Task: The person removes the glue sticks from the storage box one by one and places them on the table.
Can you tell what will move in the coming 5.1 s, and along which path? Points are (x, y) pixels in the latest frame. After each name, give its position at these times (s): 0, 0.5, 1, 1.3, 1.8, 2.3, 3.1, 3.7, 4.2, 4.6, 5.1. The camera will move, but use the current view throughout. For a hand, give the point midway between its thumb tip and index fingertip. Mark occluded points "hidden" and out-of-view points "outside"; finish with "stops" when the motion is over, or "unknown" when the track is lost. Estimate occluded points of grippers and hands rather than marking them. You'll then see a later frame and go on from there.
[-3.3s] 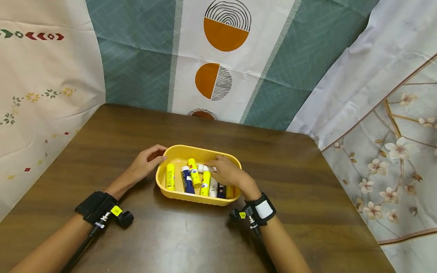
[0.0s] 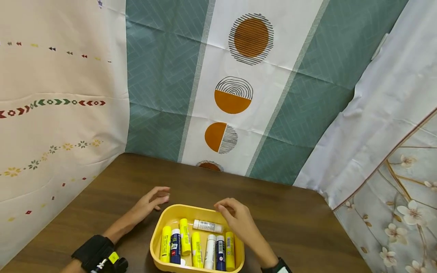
white glue stick: (208, 226) (208, 226) (206, 229) (206, 224) (225, 214) (252, 216) (246, 225) stops
left hand: (165, 197) (167, 209) (166, 210) (167, 211) (166, 212) stops
right hand: (215, 210) (206, 218) (203, 232) (205, 228) (223, 214) (247, 214) (244, 226) (244, 222) (249, 214) (244, 199) (231, 202)

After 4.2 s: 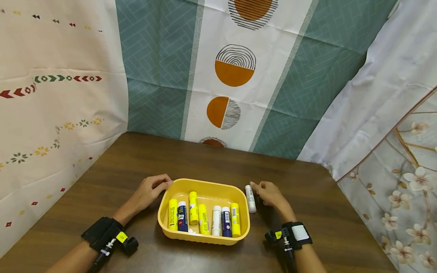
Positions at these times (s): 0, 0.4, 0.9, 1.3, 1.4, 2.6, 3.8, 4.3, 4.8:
right hand: (252, 188) (248, 174) (235, 176) (199, 207) (196, 210) (193, 212) (194, 207) stops

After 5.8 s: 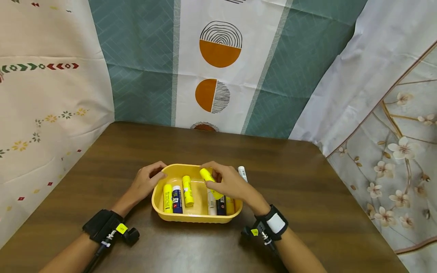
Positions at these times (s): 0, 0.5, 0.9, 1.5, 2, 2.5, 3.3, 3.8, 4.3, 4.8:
yellow glue stick: (212, 184) (237, 168) (242, 172) (243, 177) (244, 177) (245, 178) (244, 176) (242, 180) stops
right hand: (201, 176) (228, 161) (232, 165) (235, 171) (237, 171) (238, 172) (238, 170) (235, 172) stops

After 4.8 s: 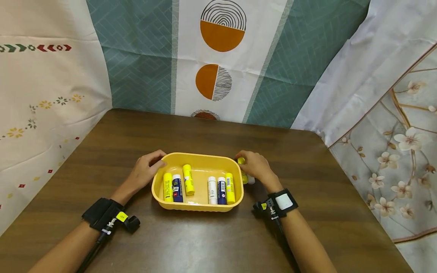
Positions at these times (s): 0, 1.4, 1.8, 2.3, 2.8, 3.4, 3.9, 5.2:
yellow glue stick: (188, 180) (188, 180) (188, 180) (188, 180) (188, 180) (187, 181) (188, 179) (190, 166)
right hand: (234, 161) (224, 156) (215, 163) (206, 172) (198, 178) (190, 187) (191, 188) (184, 174)

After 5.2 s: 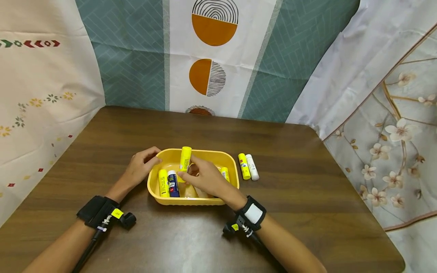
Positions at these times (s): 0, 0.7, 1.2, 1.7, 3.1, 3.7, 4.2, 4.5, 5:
yellow glue stick: (184, 162) (184, 165) (181, 168) (184, 165) (212, 140) (213, 141) (214, 142) (216, 140) (229, 139)
right hand: (178, 170) (180, 176) (179, 178) (181, 177) (205, 145) (208, 147) (209, 148) (211, 145) (224, 143)

